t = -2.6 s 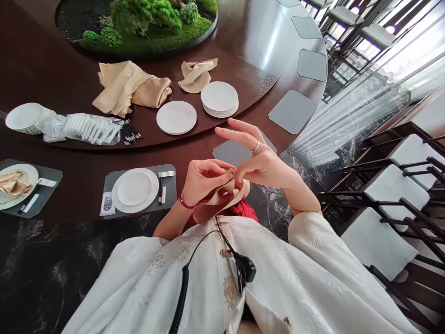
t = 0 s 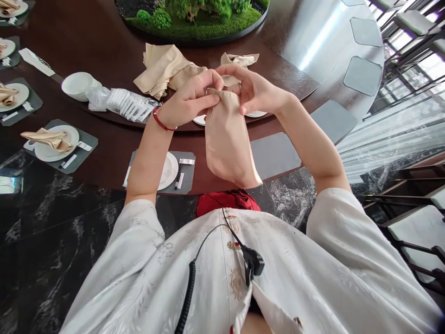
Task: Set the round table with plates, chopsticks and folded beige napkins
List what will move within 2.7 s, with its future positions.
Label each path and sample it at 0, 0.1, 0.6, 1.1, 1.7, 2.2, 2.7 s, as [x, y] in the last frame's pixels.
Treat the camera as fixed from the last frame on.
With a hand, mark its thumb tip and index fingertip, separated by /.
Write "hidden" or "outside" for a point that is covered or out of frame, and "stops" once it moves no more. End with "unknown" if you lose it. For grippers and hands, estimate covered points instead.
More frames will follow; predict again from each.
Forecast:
beige cloth napkin: [229, 141] [230, 144] [250, 95] [239, 153] [236, 165] stops
left hand: [219, 99]/[217, 93] [217, 95]/[219, 89] [216, 80]/[213, 75] [215, 178]/[217, 177] [214, 184]/[213, 185] [214, 178]/[211, 177] [213, 171]/[212, 170]

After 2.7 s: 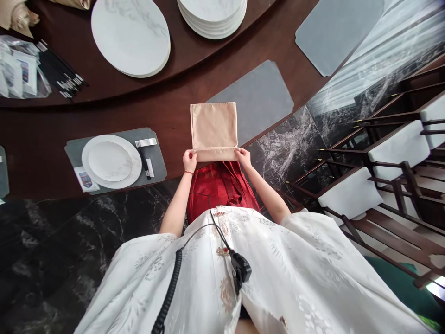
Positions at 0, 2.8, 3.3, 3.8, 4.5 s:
beige cloth napkin: [214, 132] [208, 166] [220, 173] [214, 167] [207, 148]
right hand: [235, 148]/[235, 154] [223, 176]/[224, 172] [219, 160]/[222, 161] [208, 159]/[211, 156] [212, 150]/[214, 146]

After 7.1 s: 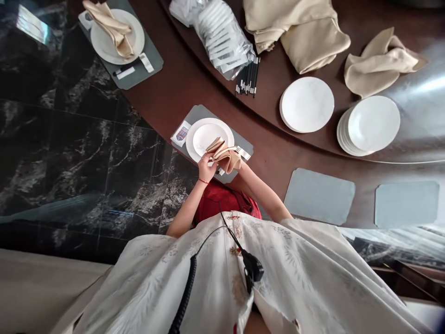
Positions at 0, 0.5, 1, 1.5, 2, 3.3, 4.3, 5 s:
beige cloth napkin: [225, 156] [209, 143] [213, 141] stops
white marbled plate: [307, 104] [307, 104] [307, 104] [292, 92] [289, 92] [318, 185] stops
gray placemat: [320, 196] [320, 196] [320, 196] [320, 196] [320, 196] [320, 196] [320, 185] [311, 183]
left hand: [218, 158]/[216, 154] [206, 148]/[204, 145] [210, 159]/[201, 152] [268, 182]/[260, 174] [273, 210]/[269, 204] [291, 180]/[287, 176] [277, 176]/[276, 178] [266, 176]/[265, 175]

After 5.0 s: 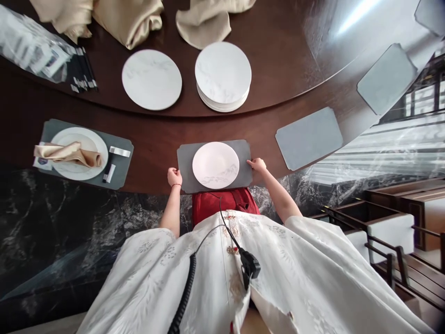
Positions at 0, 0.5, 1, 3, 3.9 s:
white marbled plate: [216, 165] [216, 165] [216, 165] [216, 165] [184, 159]
gray placemat: [215, 166] [169, 157] stops
white wet wipe packet: hidden hidden hidden [159, 160] [156, 170]
left hand: [178, 171]/[177, 170] [156, 139]/[147, 132] [114, 94]/[97, 87] [164, 166]/[161, 158] [154, 174]/[151, 171]
right hand: [248, 161]/[252, 167] [251, 101]/[242, 110] [258, 112]/[251, 121] [162, 153]/[163, 157] [195, 142]/[194, 144]

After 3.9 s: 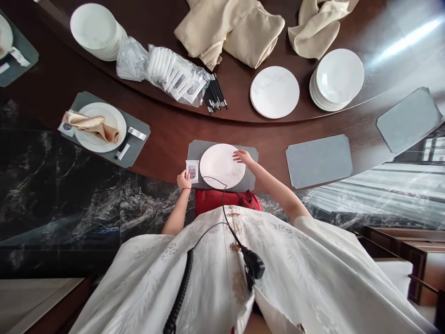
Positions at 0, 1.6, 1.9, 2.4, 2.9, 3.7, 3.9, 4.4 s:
white marbled plate: [222, 166] [204, 160] stops
white wet wipe packet: [192, 171] [173, 156] stops
pair of black chopsticks: hidden [240, 111] [243, 155] [241, 168] [247, 156] [245, 156] [236, 161] [237, 146]
silver chopstick rest: hidden [208, 59] [233, 148] [235, 164] [237, 160] stops
left hand: [188, 174]/[185, 170] [202, 68]/[201, 71] [225, 152]/[226, 154] [230, 164]/[234, 163] [204, 181]/[204, 186] [197, 180]/[194, 182] stops
right hand: [235, 152]/[233, 154] [237, 116]/[235, 117] [243, 150]/[240, 159] [237, 166]/[238, 173] [243, 162]/[243, 165] [242, 163]/[242, 166] [234, 165]/[231, 172] [237, 154]/[240, 155]

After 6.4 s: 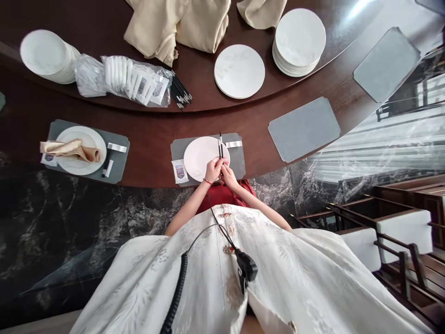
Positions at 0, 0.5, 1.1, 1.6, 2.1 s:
pair of black chopsticks: [221, 153] [231, 163] [231, 168] [229, 161] [226, 162]
left hand: [225, 159]/[225, 158] [228, 167]/[231, 163] [235, 179]/[235, 182] [205, 160]/[206, 163] [199, 163]/[200, 167]
right hand: [221, 163]/[218, 169] [229, 166]/[233, 165] [228, 165]/[231, 170] [228, 160]/[231, 161] [225, 165]/[227, 163]

